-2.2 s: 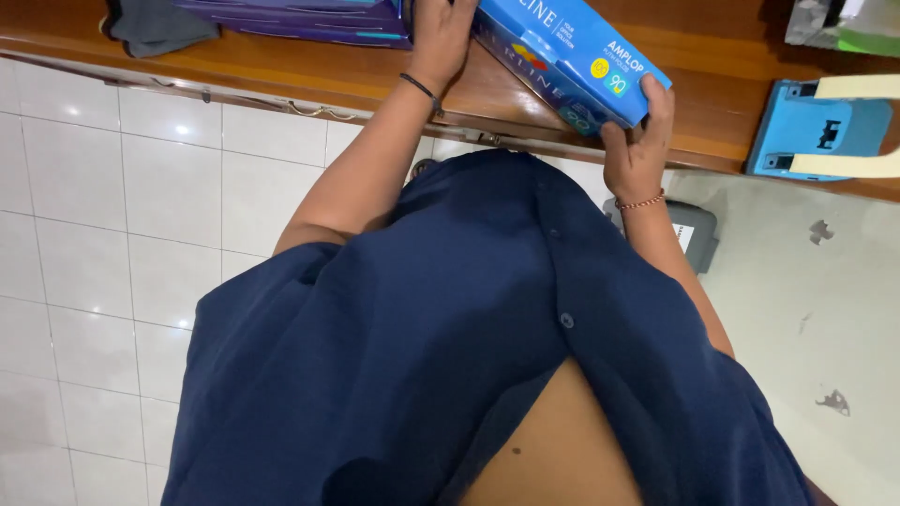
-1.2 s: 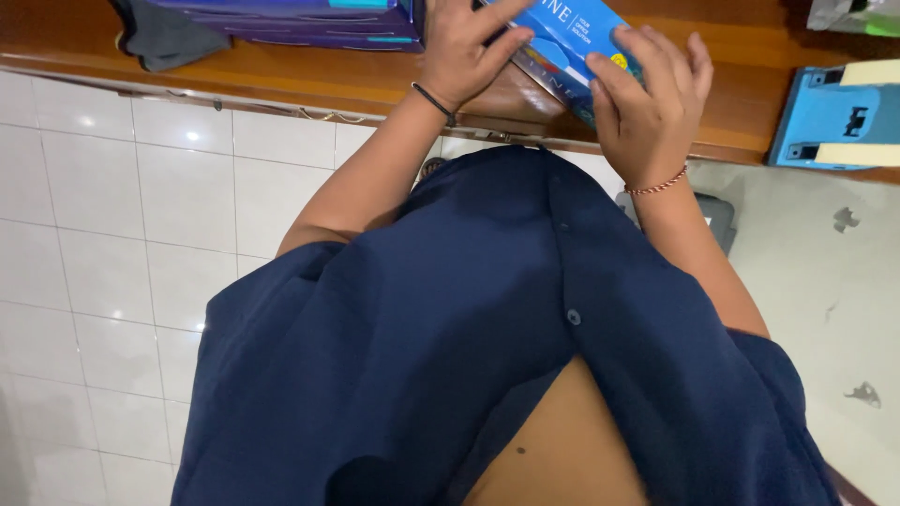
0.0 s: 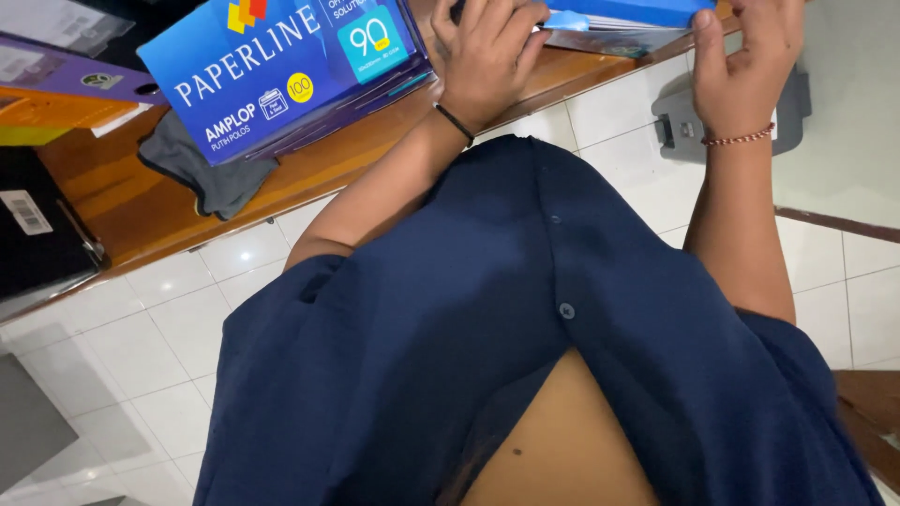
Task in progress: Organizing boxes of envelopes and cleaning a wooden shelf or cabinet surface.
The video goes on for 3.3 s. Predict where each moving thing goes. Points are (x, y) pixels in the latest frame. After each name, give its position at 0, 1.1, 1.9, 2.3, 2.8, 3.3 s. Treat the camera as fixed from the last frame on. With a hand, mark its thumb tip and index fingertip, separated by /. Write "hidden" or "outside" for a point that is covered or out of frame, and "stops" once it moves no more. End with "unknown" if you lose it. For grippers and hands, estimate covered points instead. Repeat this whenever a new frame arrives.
blue Paperline envelope box: (612, 20) (613, 13) (595, 5) (588, 3) (581, 1) outside
left hand: (539, 22)/(543, 21) (553, 18)/(561, 33) (585, 46)/(591, 24) (621, 79)/(649, 18) (623, 98)/(639, 28) (623, 99)/(643, 20)
right hand: (711, 10)/outside (704, 3)/outside (701, 4)/(709, 8) (692, 7)/(699, 7) (687, 13)/(688, 17) (685, 14)/(693, 21)

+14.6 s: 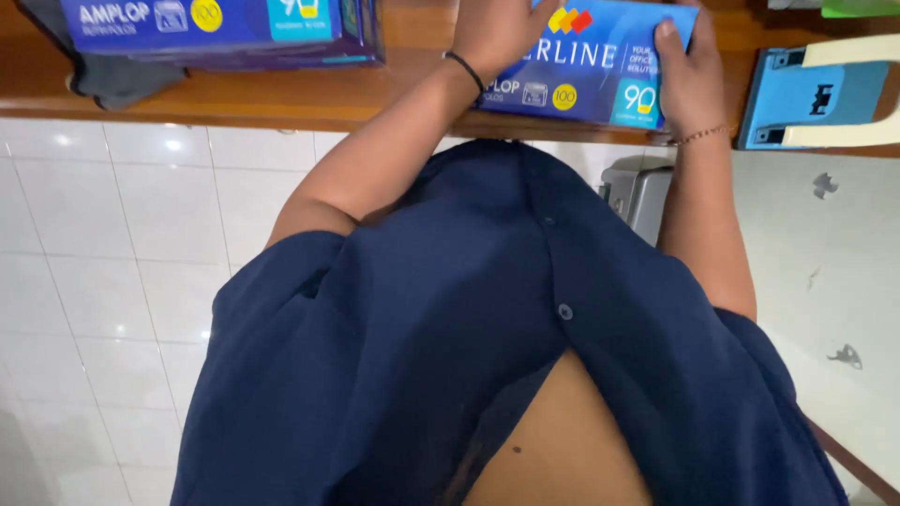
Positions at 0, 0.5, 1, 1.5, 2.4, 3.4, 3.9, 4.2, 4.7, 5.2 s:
blue Paperline envelope box: (579, 62) (577, 57) (619, 22) (639, 3) outside outside stops
blue Paperline envelope box: (204, 22) (204, 22) (204, 22) (204, 22) (204, 22) (204, 22) outside (235, 4) outside (257, 19)
right hand: (665, 27)/(671, 9) (560, 120)/(563, 71) (607, 77)/(610, 29) (630, 64)/(640, 17) (642, 54)/(668, 9) (414, 59)/outside (348, 3)/outside (334, 16)/outside (321, 22)/outside (355, 53)/(391, 8)

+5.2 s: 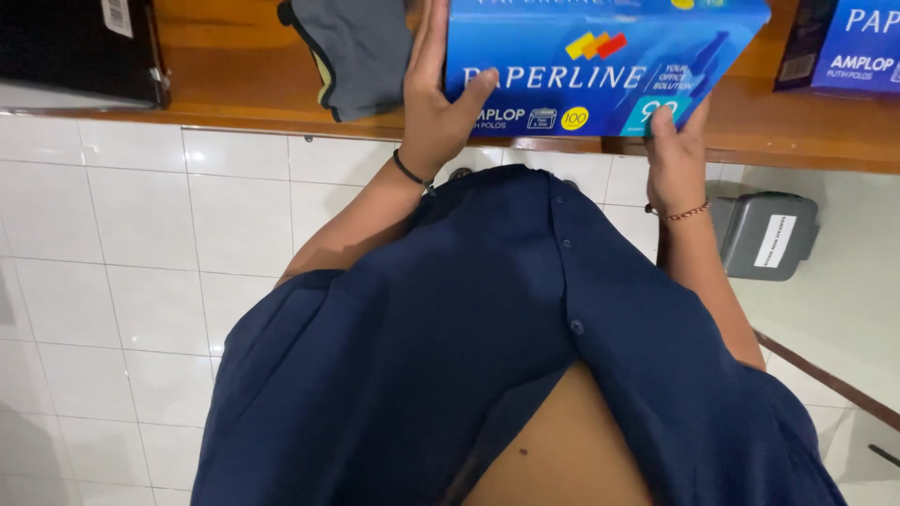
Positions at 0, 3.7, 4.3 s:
blue Paperline envelope box: (591, 73) (702, 94) (701, 93)
left hand: (491, 72)/outside (584, 120)/(566, 127) (583, 122)/(566, 128)
right hand: (667, 105)/(692, 64) (733, 108)/(734, 105) (679, 129)/(677, 139)

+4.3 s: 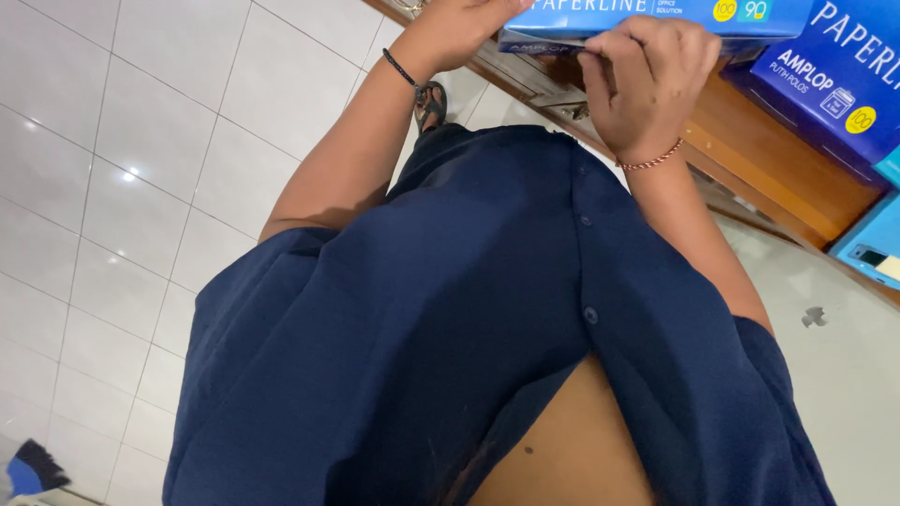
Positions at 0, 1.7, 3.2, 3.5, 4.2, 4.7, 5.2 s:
blue Paperline envelope box: (647, 20) (644, 30) (602, 83) (628, 93) (847, 122) (870, 105) (871, 94)
right hand: (600, 34)/(595, 50) (699, 72)/(806, 15) (666, 151)/(686, 137) (688, 166)/(718, 144) (863, 213)/outside (888, 192)/outside outside

